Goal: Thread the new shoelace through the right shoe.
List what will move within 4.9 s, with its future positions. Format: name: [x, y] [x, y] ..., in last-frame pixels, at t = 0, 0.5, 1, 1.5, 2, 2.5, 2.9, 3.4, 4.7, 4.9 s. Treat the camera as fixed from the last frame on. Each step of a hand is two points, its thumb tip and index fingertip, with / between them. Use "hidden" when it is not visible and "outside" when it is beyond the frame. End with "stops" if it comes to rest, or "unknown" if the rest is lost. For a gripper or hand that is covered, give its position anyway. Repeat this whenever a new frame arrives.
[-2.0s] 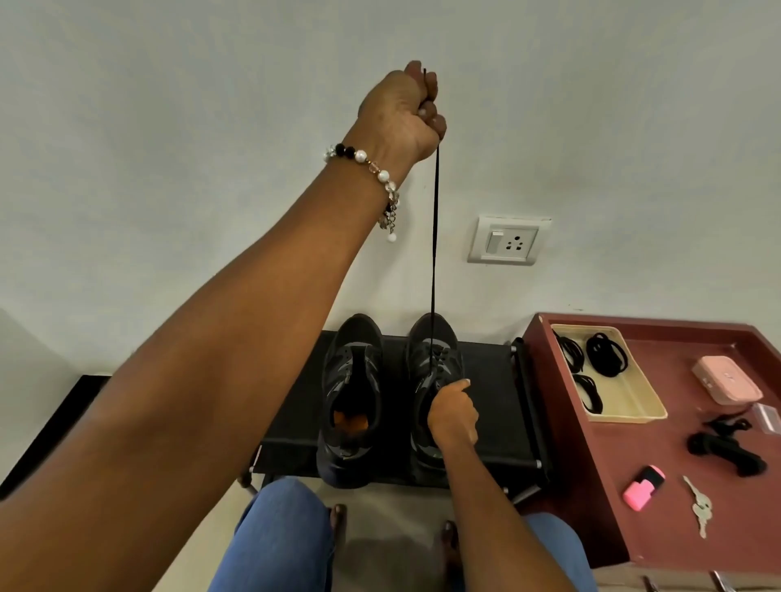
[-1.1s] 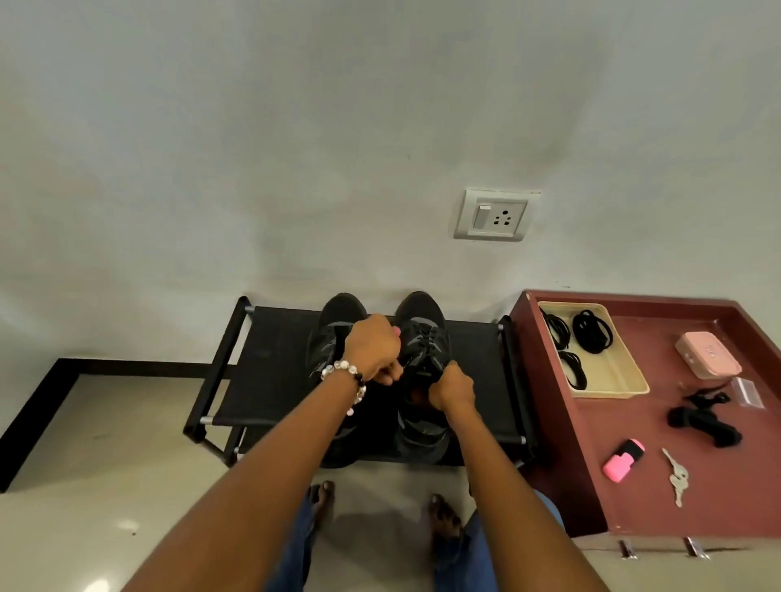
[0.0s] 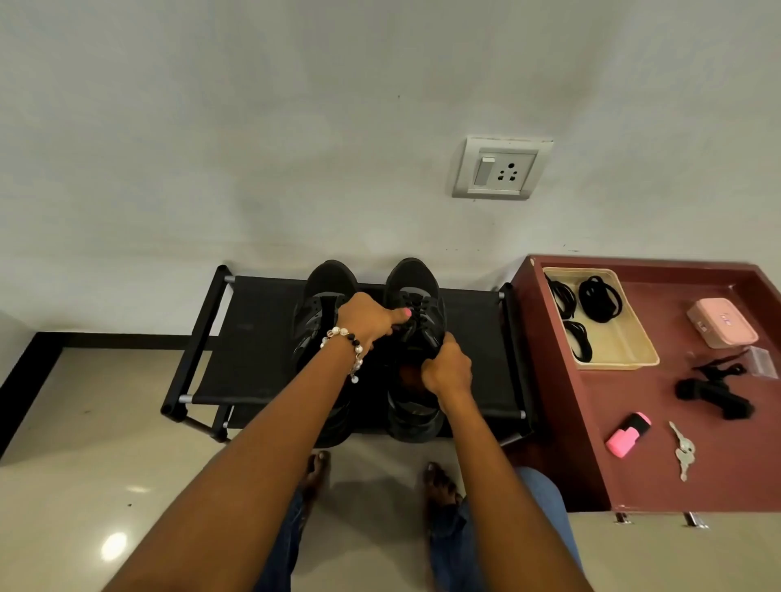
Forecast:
black shoelace: [412, 319] [408, 310] [407, 280] [415, 308] [421, 312] [425, 334] [432, 331] [433, 332] [478, 265] [483, 248]
left hand: [406, 307]/[390, 325] [408, 275]/[402, 294] [415, 210]/[422, 230] [373, 258]/[375, 264] [420, 310]/[427, 293] [417, 332]/[419, 336] [423, 332]/[420, 337] [424, 331]/[420, 338] [406, 360]/[375, 327] [397, 352]/[388, 344]
right hand: [428, 362]/[435, 342] [431, 360]/[436, 340] [386, 306]/[399, 287] [461, 300]/[443, 292] [424, 291]/[427, 304] [428, 348]/[434, 334] [440, 342]/[437, 330] [437, 343]/[435, 328] [544, 51]/[526, 73] outside

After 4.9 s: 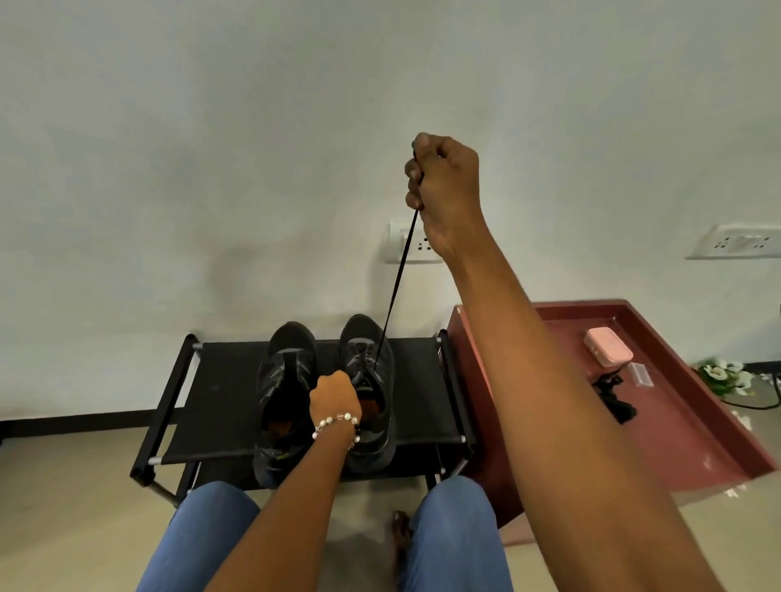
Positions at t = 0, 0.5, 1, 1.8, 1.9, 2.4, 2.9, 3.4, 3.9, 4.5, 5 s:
black shoelace: [394, 299] [411, 306] [394, 300] [382, 363] [374, 361] [369, 368] [367, 370] [366, 371] [366, 365] [369, 312] [364, 290]
left hand: [350, 392]/[342, 386] [370, 384]/[356, 365] [370, 374]/[367, 358] [349, 368]/[349, 358] [341, 367]/[347, 356] [352, 370]/[354, 374] [337, 371]/[332, 375] [337, 370]/[331, 381] [348, 345]/[348, 351] [353, 235]/[367, 226] [362, 182]/[356, 179]
right hand: [423, 142]/[413, 154] [415, 199]/[408, 206] [409, 150]/[418, 173] [415, 317]/[410, 319] [405, 353]/[403, 350] [383, 370]/[385, 376] [397, 375]/[400, 389] [392, 373]/[395, 383] [383, 352]/[387, 361] [387, 220]/[386, 223] [373, 182]/[378, 182]

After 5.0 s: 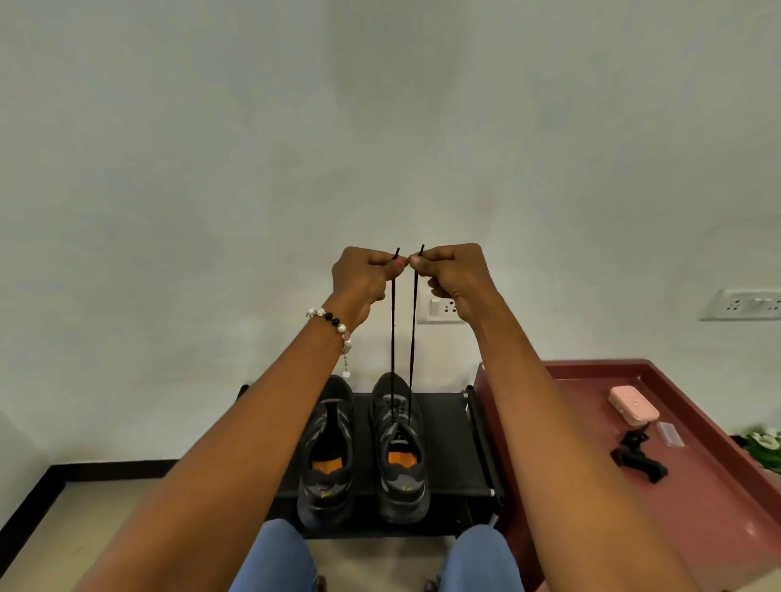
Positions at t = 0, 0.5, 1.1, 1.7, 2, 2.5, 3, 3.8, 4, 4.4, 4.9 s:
black shoelace: [403, 342] [405, 341] [406, 338] [407, 336] [404, 336] [399, 342] [401, 342] [401, 337] [401, 336] [399, 366] [394, 404]
left hand: [402, 261]/[398, 258] [405, 265]/[388, 239] [409, 265]/[404, 262] [409, 265]/[410, 267] [411, 266]/[411, 265] [398, 272]/[395, 266] [407, 272]/[408, 269] [403, 265]/[396, 266] [390, 278]/[384, 276] [354, 316]/[367, 309] [334, 351]/[342, 356]
right hand: [411, 261]/[414, 261] [410, 262]/[411, 255] [408, 259]/[407, 256] [415, 258]/[421, 253] [419, 245]/[416, 248] [404, 291]/[409, 256] [421, 280]/[411, 278] [413, 276]/[409, 271] [427, 280]/[425, 278] [453, 326]/[449, 323] [445, 398]/[447, 397]

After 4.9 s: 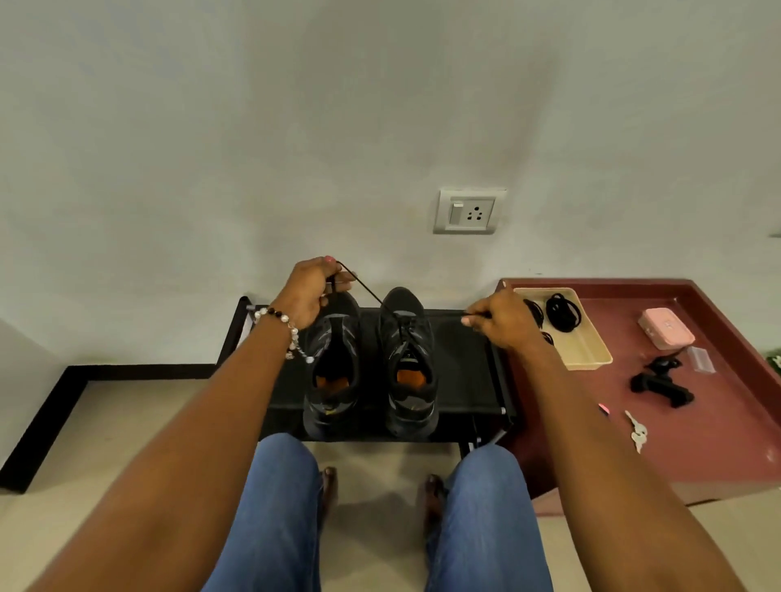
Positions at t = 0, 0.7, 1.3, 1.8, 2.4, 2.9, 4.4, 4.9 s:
black shoelace: [405, 325] [410, 335] [409, 345] [410, 340] [410, 348] [411, 346] [419, 324] [416, 325]
left hand: [336, 265]/[346, 270] [391, 332]/[382, 320] [384, 337]/[374, 345] [389, 336]/[363, 341] [396, 346]/[389, 351] [384, 340]/[382, 348] [418, 321]/[415, 314] [412, 316]/[411, 308]
right hand: [463, 320]/[464, 319] [444, 322]/[448, 318] [438, 347]/[444, 357] [440, 344]/[453, 342] [424, 353]/[423, 351] [434, 350]/[433, 355] [421, 320]/[418, 316] [415, 321]/[411, 316]

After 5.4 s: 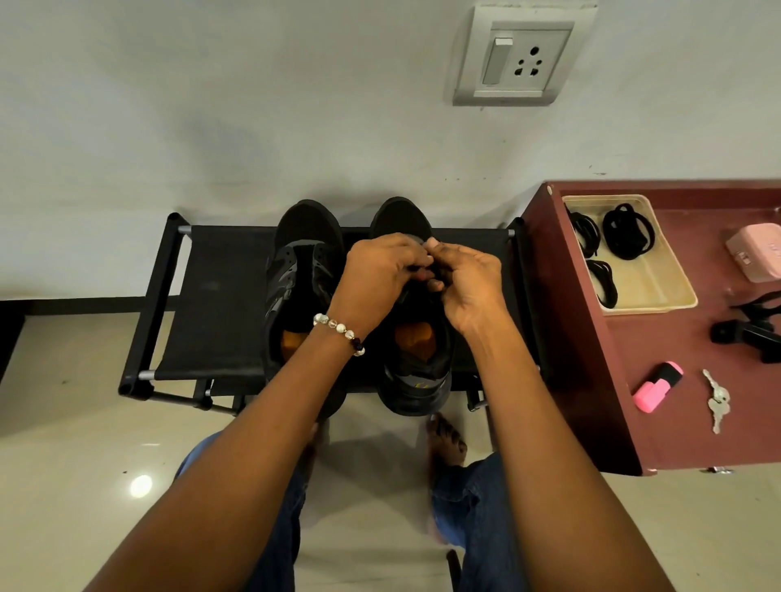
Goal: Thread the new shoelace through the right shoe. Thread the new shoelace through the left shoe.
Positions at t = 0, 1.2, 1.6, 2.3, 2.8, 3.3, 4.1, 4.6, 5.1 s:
black shoelace: [427, 271] [414, 274] [414, 285] [417, 278] stops
black shoelace: [627, 231] [627, 231] [627, 231] [627, 231] [627, 231] [627, 231] [630, 234] [625, 202] [411, 239]
left hand: [411, 263]/[422, 256] [380, 257]/[384, 270] [358, 279]/[355, 273] [398, 306]/[386, 300] [396, 312]/[388, 313] [547, 259]/[549, 262] [571, 229]/[585, 228] [596, 191]/[585, 202] [347, 244]/[353, 256]
right hand: [429, 247]/[424, 250] [452, 270]/[446, 278] [464, 290]/[461, 304] [405, 317]/[414, 272] [433, 320]/[440, 310] [626, 272]/[612, 278] [625, 245]/[636, 249] [658, 195]/[655, 206] [427, 249]/[432, 247]

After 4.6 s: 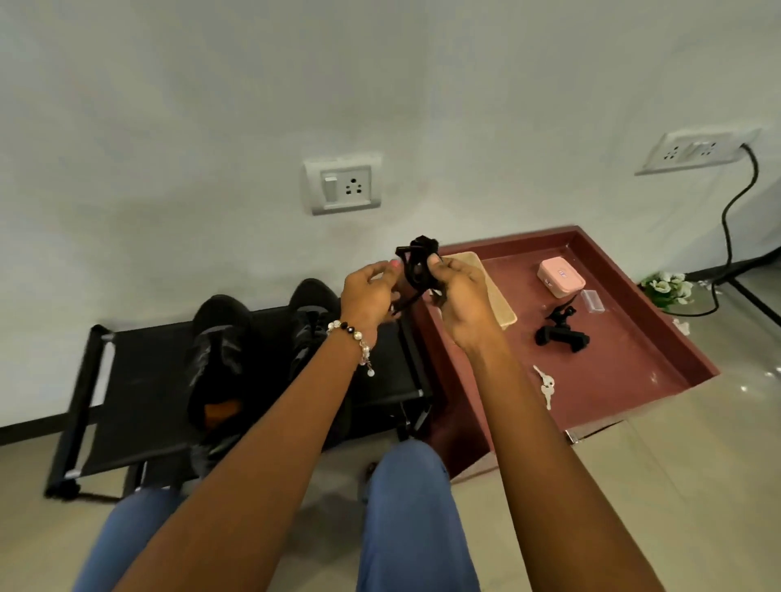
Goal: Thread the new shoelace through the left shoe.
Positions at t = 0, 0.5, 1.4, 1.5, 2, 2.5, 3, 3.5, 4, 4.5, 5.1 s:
black shoelace: [417, 265] [274, 310] [199, 298] [200, 320] [212, 330] [204, 336] [203, 337] [204, 340] stops
left hand: [397, 261]/[399, 267] [226, 321]/[233, 328] [165, 293]/[165, 289] [173, 315]/[175, 312] [223, 343]/[207, 337] [202, 346]/[195, 336] [200, 348]/[194, 335] [187, 342]/[192, 335] [192, 339]/[192, 333] stops
right hand: [428, 259]/[423, 266] [285, 315]/[289, 313] [193, 304]/[195, 296] [202, 314]/[205, 312] [216, 319]/[214, 319] [210, 327]/[216, 329] [211, 330]/[210, 333] [213, 334]/[206, 342] [213, 332]/[216, 336] [213, 334]/[214, 339] [213, 330]/[223, 339]

